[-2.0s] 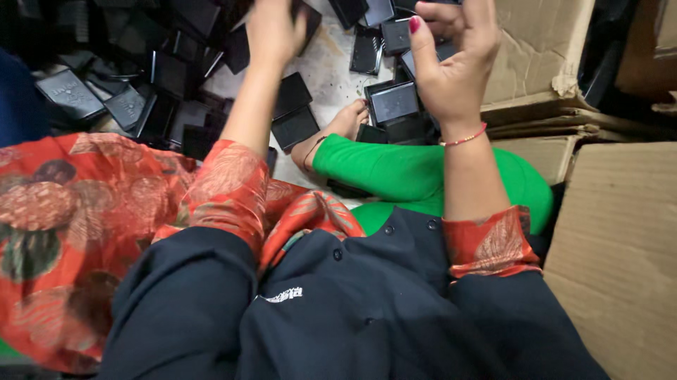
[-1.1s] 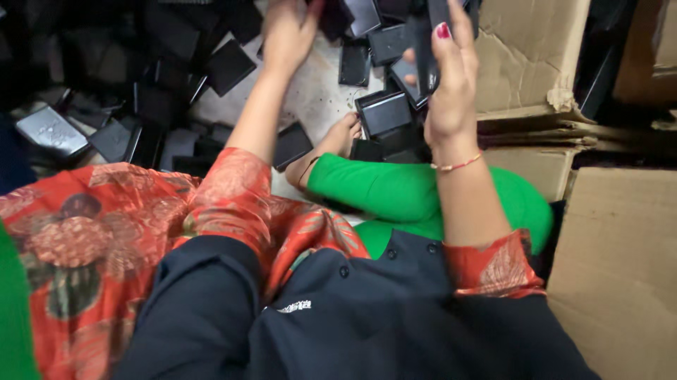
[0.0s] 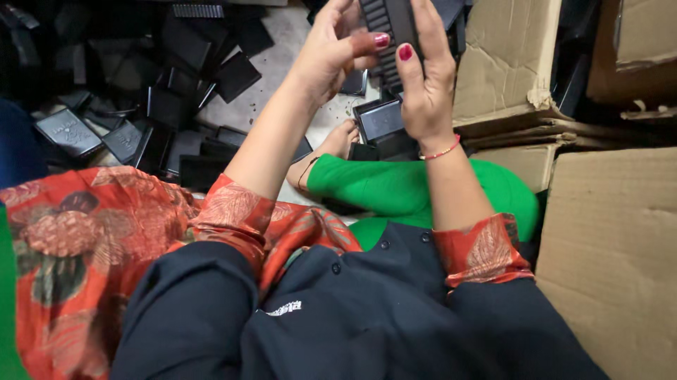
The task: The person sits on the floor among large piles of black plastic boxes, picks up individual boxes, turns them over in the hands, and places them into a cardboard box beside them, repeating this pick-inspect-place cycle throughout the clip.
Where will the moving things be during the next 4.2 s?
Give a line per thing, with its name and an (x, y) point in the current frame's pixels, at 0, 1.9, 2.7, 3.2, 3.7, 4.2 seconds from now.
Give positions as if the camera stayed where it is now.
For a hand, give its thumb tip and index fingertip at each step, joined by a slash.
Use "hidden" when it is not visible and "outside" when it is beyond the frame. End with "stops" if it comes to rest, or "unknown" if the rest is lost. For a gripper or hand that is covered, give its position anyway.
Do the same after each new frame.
black ribbed plastic box: hidden hidden (378, 73) (383, 60) (414, 44) (383, 34)
black plastic box lid: (237, 76) (237, 76) (237, 76) (237, 76) (327, 32) (361, 42)
right hand: (404, 48)/(415, 1) (397, 40)/(422, 6) (406, 37)/(361, 52) (413, 43)/(385, 26) (418, 40)/(423, 9) (380, 50)/outside

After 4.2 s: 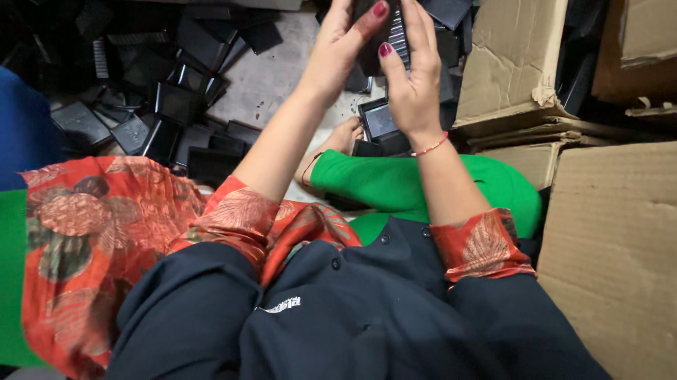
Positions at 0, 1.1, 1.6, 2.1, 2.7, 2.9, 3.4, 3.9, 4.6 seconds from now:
black plastic box: hidden hidden hidden hidden hidden hidden hidden (404, 60) (423, 43)
left hand: (378, 10)/outside (377, 34)/(363, 3) unknown
right hand: (387, 49)/outside (379, 67)/(390, 12) (407, 34)/(422, 5) (400, 58)/(404, 30) (392, 88)/(393, 62) (387, 74)/(388, 51) (386, 49)/(393, 36) (413, 47)/(404, 36) (424, 29)/(414, 22)

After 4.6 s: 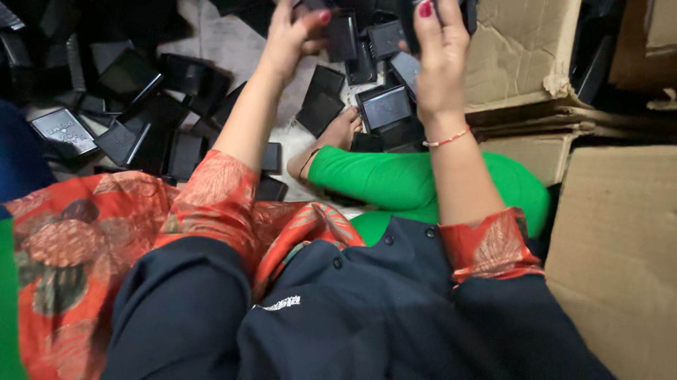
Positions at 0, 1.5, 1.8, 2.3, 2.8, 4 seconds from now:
black plastic box: hidden hidden (294, 52) (396, 39) (412, 48) (408, 2)
left hand: (328, 16)/outside (326, 33)/(324, 16) (303, 68)/(297, 21) (384, 6)/(404, 19) (390, 30)/(395, 11) outside
right hand: (423, 8)/outside (408, 42)/(435, 1) (415, 47)/(435, 3) (413, 43)/(421, 26) (424, 35)/(424, 27) outside

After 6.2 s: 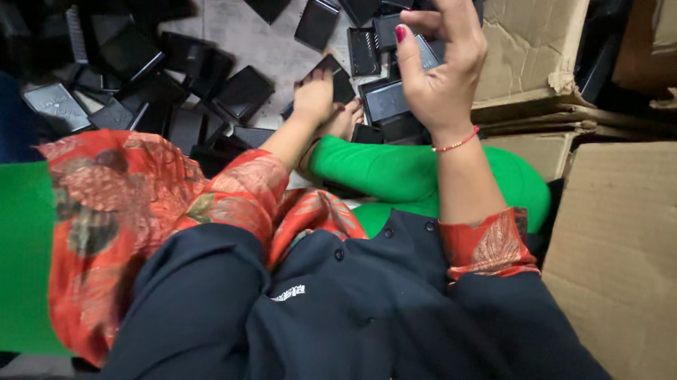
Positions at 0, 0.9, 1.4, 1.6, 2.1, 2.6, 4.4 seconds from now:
black ribbed plastic box: hidden hidden (310, 36) (378, 28) (411, 7) (421, 17) hidden
left hand: (342, 104)/(331, 63) (289, 59)/(264, 17) (314, 29)/(308, 12) (357, 3)/(369, 1) outside (420, 39)/outside (306, 5)/outside
right hand: (405, 27)/outside (405, 20)/(423, 23) (367, 35)/(383, 14) (363, 40)/outside (396, 10)/outside (418, 14)/outside (404, 40)/(419, 1)

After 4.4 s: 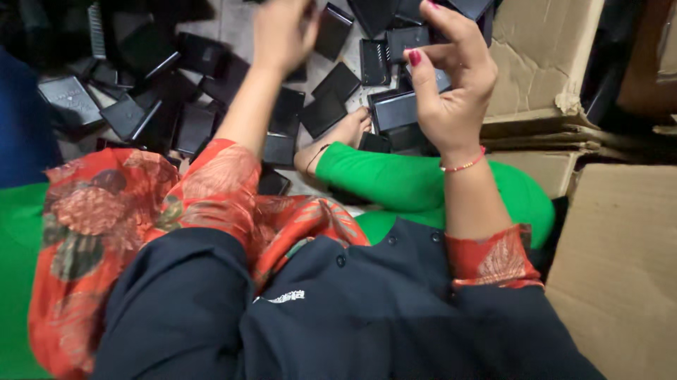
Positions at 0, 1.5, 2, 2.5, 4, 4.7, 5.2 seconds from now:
black plastic box: hidden (298, 128) (456, 47) (488, 63) (420, 28) (409, 29) hidden
left hand: (318, 14)/(311, 3) (302, 103)/(299, 80) unknown
right hand: (417, 54)/(435, 18) (425, 36)/(437, 26) (428, 34)/(435, 27) (516, 41)/(498, 33) (445, 18)/outside (420, 48)/outside (403, 58)/outside

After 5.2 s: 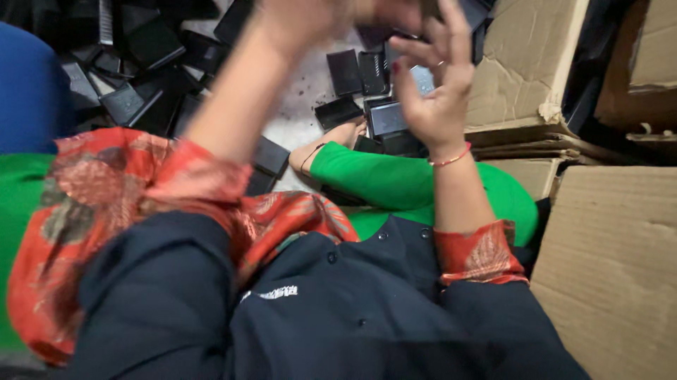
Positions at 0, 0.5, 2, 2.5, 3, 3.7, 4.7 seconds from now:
right hand: (401, 65)/(436, 12) (410, 72)/(430, 27) (318, 106)/(317, 63) (283, 112)/(278, 95) (368, 82)/(388, 66) (286, 135)/(318, 130) (287, 107)/(298, 88)

